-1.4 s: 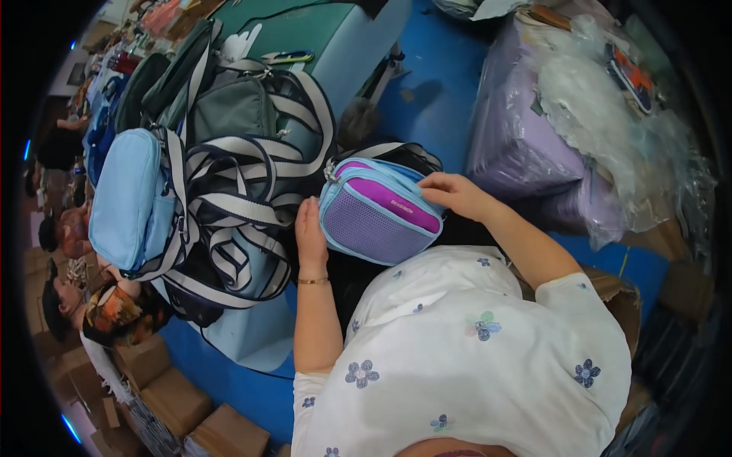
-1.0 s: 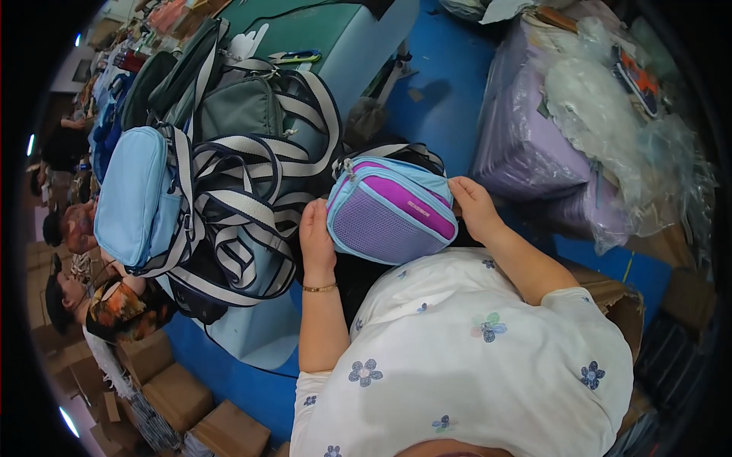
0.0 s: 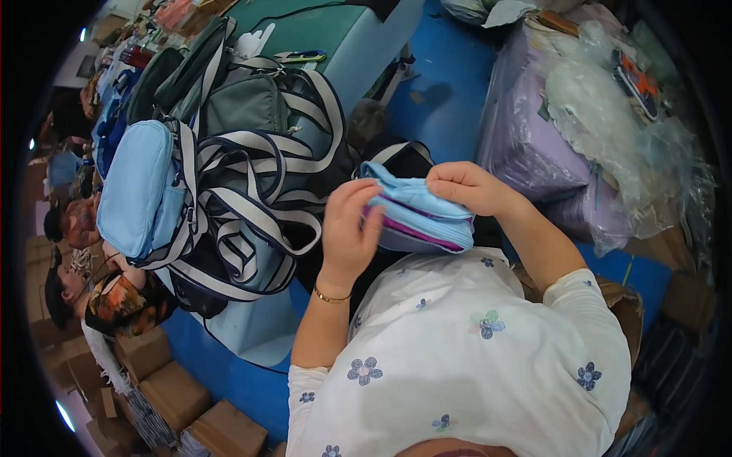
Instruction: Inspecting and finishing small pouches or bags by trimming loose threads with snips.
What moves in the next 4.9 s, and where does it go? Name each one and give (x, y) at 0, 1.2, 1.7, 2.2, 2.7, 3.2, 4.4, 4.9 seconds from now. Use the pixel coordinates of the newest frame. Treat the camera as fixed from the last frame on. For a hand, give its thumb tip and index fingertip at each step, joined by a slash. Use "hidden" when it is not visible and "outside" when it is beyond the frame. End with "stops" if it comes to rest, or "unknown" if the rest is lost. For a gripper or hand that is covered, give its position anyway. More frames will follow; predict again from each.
thread snips: (300, 56) (300, 56) (300, 56) (300, 56) (308, 50) (429, 124) (420, 188) (420, 187)
left hand: (381, 208)/(378, 190) (406, 196)/(403, 192) (414, 195)/(414, 186) (411, 193)/(409, 191) (381, 183)/(385, 184) (404, 186)/(404, 183) (384, 180)/(389, 181) (388, 180)/(392, 183)
right hand: (431, 189)/(430, 200) (428, 192)/(426, 189) (421, 173)/(418, 176) (373, 112)/(366, 103) (319, 53)/(313, 46) (437, 139)/(429, 132) (429, 204)/(430, 181) (426, 202)/(430, 183)

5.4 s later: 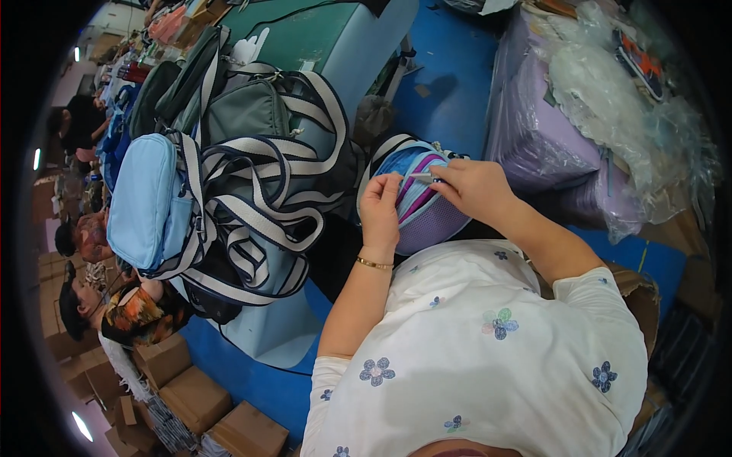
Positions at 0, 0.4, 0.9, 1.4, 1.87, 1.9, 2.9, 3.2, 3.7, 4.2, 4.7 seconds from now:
thread snips: (428, 177) (425, 159) (422, 169) (417, 192) (417, 198) (417, 198) (422, 184) (420, 206) (420, 207) (453, 160) (463, 172)
left hand: (392, 177)/(397, 177) (377, 183)/(381, 172) (394, 197)/(398, 189) (391, 195)/(392, 190) (391, 196)/(393, 189) (391, 196)/(393, 188) (409, 217)/(405, 213) (411, 214)/(408, 214) (412, 215)/(410, 214) (412, 216)/(407, 213) (374, 208)/(375, 202)
right hand: (437, 189)/(439, 171) (426, 168)/(432, 150) (431, 184)/(433, 162) (432, 204)/(424, 182) (431, 208)/(424, 190) (431, 208)/(424, 190) (445, 182)/(435, 169) (450, 206)/(438, 198) (445, 208)/(439, 200) (465, 157)/(463, 150) (457, 183)/(463, 170)

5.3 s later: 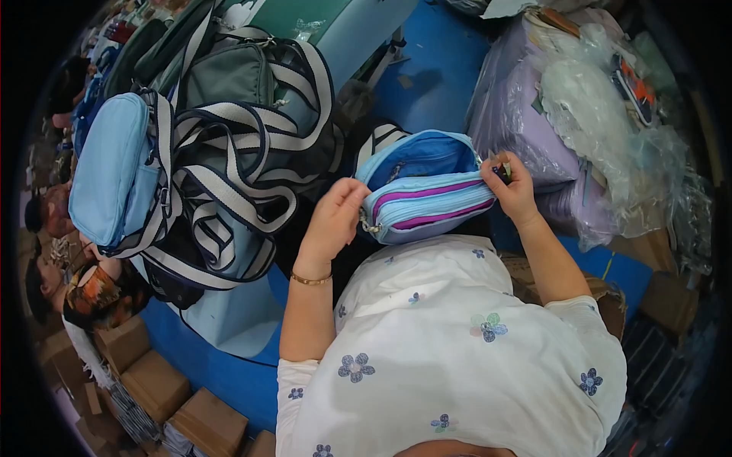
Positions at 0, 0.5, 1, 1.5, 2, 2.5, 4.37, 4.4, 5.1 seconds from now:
light blue and purple mesh pouch: (426, 189) (431, 172) (449, 182) (450, 188) (384, 192) (377, 198) (387, 146) (388, 148) (370, 182)
thread snips: (500, 173) (505, 180) (517, 163) (509, 162) (418, 58) (306, 13) stops
left hand: (361, 192)/(368, 196) (361, 183)/(365, 175) (405, 189)/(406, 170) (427, 197)/(407, 165) (360, 206)/(346, 178) (358, 209)/(343, 188) (356, 170)/(347, 165) (359, 172)/(350, 166) (352, 180)/(347, 154)
right hand: (481, 174)/(490, 171) (482, 183)/(490, 180) (506, 165)/(504, 165) (500, 162)/(498, 164) (420, 72)/(415, 53) (317, 16)/(306, 5) (433, 155)/(437, 128) (431, 155)/(435, 124) (380, 131)/(365, 115)

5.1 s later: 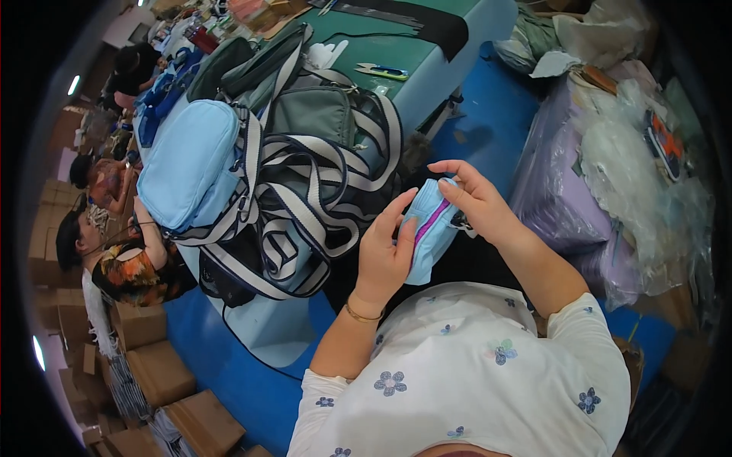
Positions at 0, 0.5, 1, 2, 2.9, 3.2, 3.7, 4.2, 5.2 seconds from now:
light blue and purple mesh pouch: (429, 228) (412, 283) (410, 285) stops
thread snips: (382, 72) (382, 72) (382, 72) (455, 247) (470, 256) (464, 266) (468, 271) (465, 280) (488, 195)
left hand: (414, 224)/(413, 202) (411, 262)/(418, 251) (423, 272)/(425, 267) (429, 279)/(433, 272) (423, 280)/(428, 275) (425, 277)/(427, 271) (424, 283)/(437, 257) (430, 277)/(420, 234) (406, 258)/(406, 253)
right hand: (442, 186)/(430, 171) (412, 232)/(408, 235) (398, 71)/(397, 65) (451, 263)/(447, 251) (468, 268)/(466, 254) (474, 278)/(469, 248) (476, 286)/(472, 262) (469, 291)/(465, 271) (484, 204)/(481, 187)

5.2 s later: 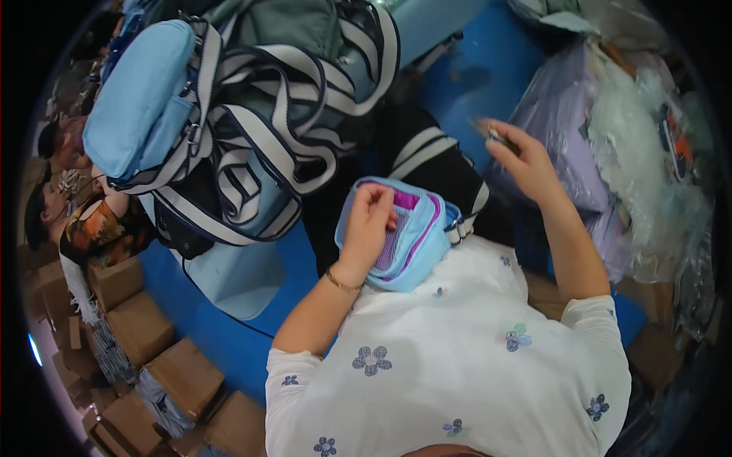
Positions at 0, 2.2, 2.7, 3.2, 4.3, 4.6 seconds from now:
light blue and purple mesh pouch: (396, 233) (388, 226) (374, 221) (395, 186) (411, 164) (406, 172)
thread snips: (494, 136) outside stops
left hand: (391, 196)/(391, 190) (412, 243)/(403, 238) (364, 236)/(357, 233) (368, 213)/(348, 211) (375, 176)/(395, 184) (371, 145)/(386, 153)

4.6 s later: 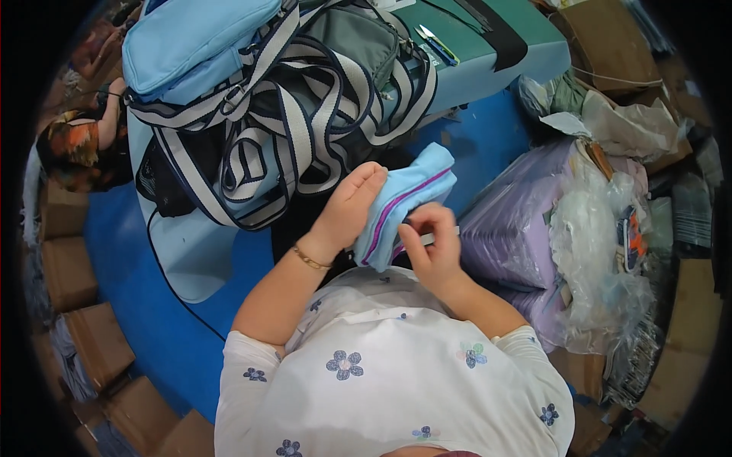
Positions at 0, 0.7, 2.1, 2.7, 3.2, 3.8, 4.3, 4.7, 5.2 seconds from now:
light blue and purple mesh pouch: (403, 206) (360, 249) (363, 253) (336, 236) (331, 230) (329, 230) (328, 229) (327, 228) (341, 224)
thread snips: (437, 46) (437, 46) (373, 226) (306, 198) (294, 239) (290, 239) (297, 241) (328, 240) (330, 234)
left hand: (383, 173)/(391, 183) (337, 216)/(343, 203) (319, 231)/(322, 227) (277, 242)/(281, 239) (265, 236)/(270, 233) (264, 230)/(271, 227) (261, 231)/(268, 228) (262, 231)/(273, 232) (290, 212)/(304, 216)
right hand: (400, 230)/(414, 219) (366, 225)/(377, 207) (387, 243)/(380, 204) (312, 215)/(318, 186) (320, 249)/(312, 230) (318, 247)/(314, 238) (322, 253)/(317, 243) (330, 254)/(336, 235) (347, 249)/(343, 222)

